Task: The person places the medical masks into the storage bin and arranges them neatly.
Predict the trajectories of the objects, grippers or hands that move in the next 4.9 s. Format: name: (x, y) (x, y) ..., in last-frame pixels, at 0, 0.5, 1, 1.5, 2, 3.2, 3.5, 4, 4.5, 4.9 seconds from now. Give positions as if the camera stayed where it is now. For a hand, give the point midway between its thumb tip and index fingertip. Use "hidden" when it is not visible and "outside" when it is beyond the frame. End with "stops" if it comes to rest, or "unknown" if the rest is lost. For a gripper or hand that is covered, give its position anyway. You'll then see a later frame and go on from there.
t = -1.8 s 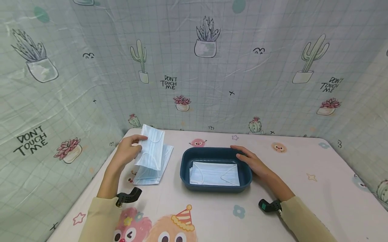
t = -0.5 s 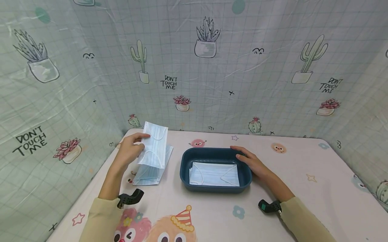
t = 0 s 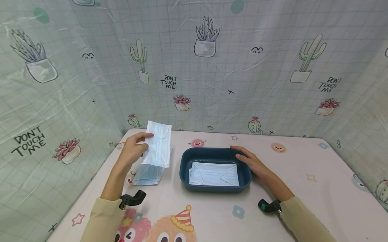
light blue medical mask: (158, 144) (163, 144) (169, 145) (174, 147) (179, 150) (192, 156) (197, 156) (206, 153) (214, 158) (216, 165)
left hand: (147, 140) (154, 140) (159, 141) (165, 143) (171, 145) (184, 150) (189, 150) (199, 147) (209, 150) (214, 155)

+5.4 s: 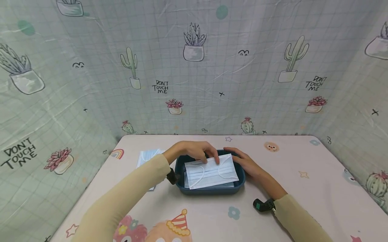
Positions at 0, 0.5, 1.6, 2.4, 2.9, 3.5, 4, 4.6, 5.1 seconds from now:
left hand: (211, 164) (210, 168) (208, 167) (207, 159) (192, 149) (156, 155) (139, 156) (131, 160) (132, 163)

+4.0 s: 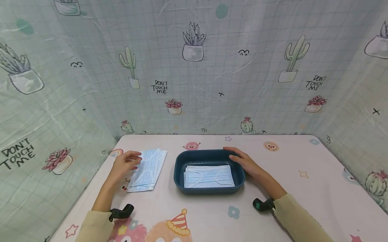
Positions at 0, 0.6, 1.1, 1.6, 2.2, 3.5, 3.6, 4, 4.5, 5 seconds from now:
light blue medical mask: (147, 169) (147, 169) (147, 169) (147, 169) (133, 170) stops
left hand: (138, 157) (130, 161) (131, 164) (134, 167) stops

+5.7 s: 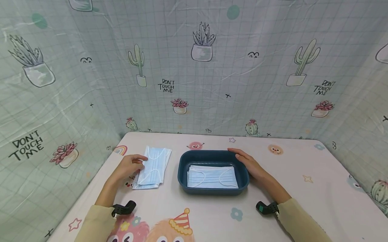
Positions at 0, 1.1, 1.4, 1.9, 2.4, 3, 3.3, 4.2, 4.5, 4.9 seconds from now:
light blue medical mask: (153, 166) (153, 166) (153, 164) (153, 162) (153, 161) (156, 160) (157, 160) (159, 161) stops
left hand: (143, 164) (144, 163) (144, 161) (144, 159) (144, 157) (147, 156) (149, 156) (151, 158) stops

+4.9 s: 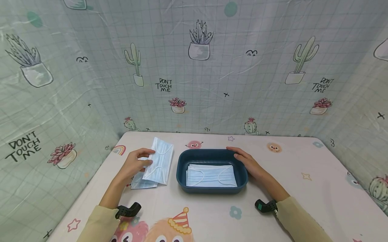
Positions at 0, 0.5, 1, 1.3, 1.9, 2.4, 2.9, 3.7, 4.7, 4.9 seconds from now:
light blue medical mask: (159, 161) (162, 160) (165, 160) (166, 160) (169, 161) stops
left hand: (151, 157) (155, 156) (158, 156) (159, 156) (161, 157) (162, 157) (164, 158) stops

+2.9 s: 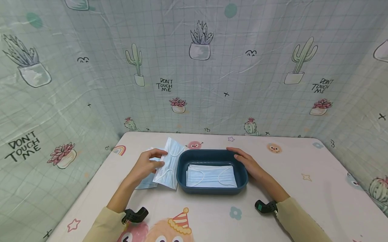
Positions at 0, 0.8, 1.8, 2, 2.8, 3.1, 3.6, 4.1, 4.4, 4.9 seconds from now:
light blue medical mask: (170, 163) (170, 163) (170, 163) (170, 163) (171, 162) (171, 162) (174, 164) (175, 162) (177, 158) (184, 153)
left hand: (164, 159) (166, 159) (166, 158) (166, 158) (166, 157) (167, 158) (171, 160) (174, 158) (177, 155) (184, 150)

